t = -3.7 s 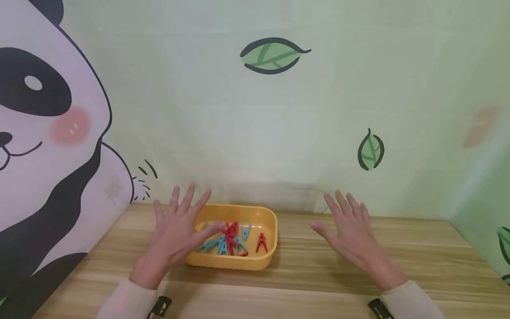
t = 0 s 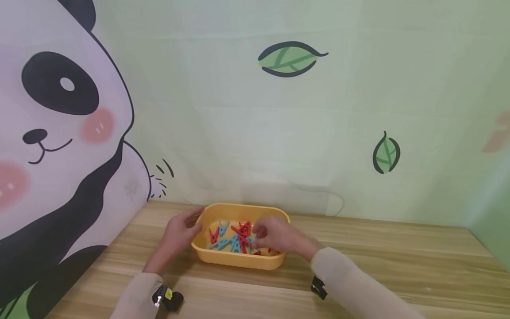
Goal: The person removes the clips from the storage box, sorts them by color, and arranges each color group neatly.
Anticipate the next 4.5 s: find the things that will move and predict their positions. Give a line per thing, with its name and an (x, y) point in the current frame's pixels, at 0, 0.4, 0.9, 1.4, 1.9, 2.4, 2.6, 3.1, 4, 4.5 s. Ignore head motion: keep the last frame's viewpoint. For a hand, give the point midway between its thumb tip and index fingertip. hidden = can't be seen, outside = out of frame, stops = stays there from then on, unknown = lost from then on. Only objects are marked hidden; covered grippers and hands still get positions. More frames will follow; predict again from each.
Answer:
blue plastic clip: (251, 242) (251, 241) (252, 241) (257, 231) (273, 221) (292, 218) (297, 218) (307, 216) (320, 220) (318, 223)
right hand: (251, 233) (247, 239) (249, 238) (256, 228) (269, 220) (288, 217) (293, 216) (302, 215) (313, 217) (311, 220)

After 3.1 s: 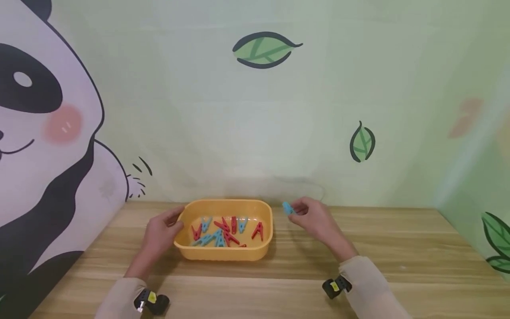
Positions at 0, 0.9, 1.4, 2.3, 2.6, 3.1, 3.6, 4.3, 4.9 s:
blue plastic clip: (288, 208) (301, 211) (300, 215) (301, 224) stops
right hand: (285, 208) (295, 209) (294, 212) (290, 207) (271, 206) (246, 213) (236, 225) (229, 234) (222, 232)

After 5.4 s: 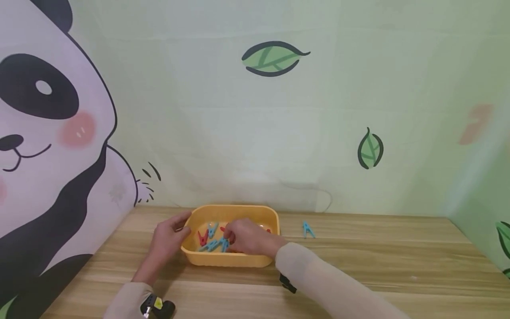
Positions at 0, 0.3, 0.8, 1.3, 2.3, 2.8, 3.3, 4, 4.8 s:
blue plastic clip: (226, 245) (229, 245) (231, 245) (230, 246) (253, 217) (276, 210) (300, 209) (321, 213) (330, 227)
right hand: (225, 239) (229, 237) (228, 236) (230, 241) (251, 215) (273, 209) (294, 208) (314, 212) (321, 220)

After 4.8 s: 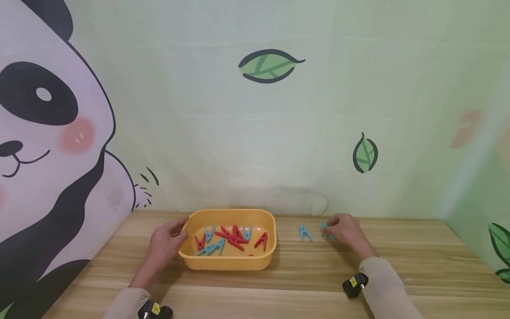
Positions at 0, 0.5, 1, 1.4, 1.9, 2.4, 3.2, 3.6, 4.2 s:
right hand: (318, 223) (316, 225) (317, 223) (309, 212) (275, 209) (247, 219) (222, 232) (219, 237) (222, 240)

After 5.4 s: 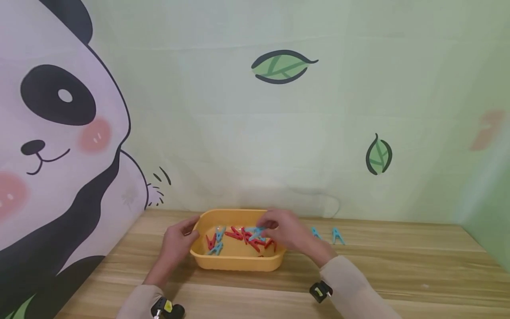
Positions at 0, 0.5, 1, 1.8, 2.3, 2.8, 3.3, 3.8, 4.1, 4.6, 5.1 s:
blue plastic clip: (257, 233) (281, 231) (307, 226) (342, 227) (357, 236) (360, 241) stops
right hand: (256, 226) (280, 225) (303, 221) (335, 222) (349, 231) (354, 230) (350, 229) (349, 227) (348, 229) (348, 228) (338, 216)

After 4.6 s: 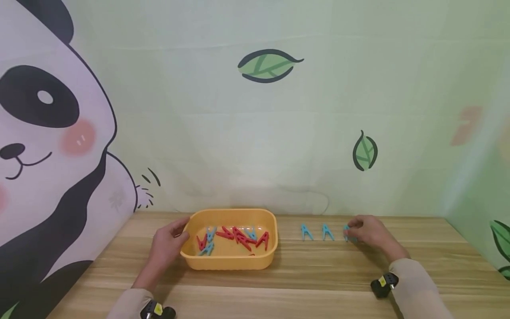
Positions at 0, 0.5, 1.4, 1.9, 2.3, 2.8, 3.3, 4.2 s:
right hand: (338, 223) (328, 212) (256, 220) (229, 231) (214, 238) (209, 239) stops

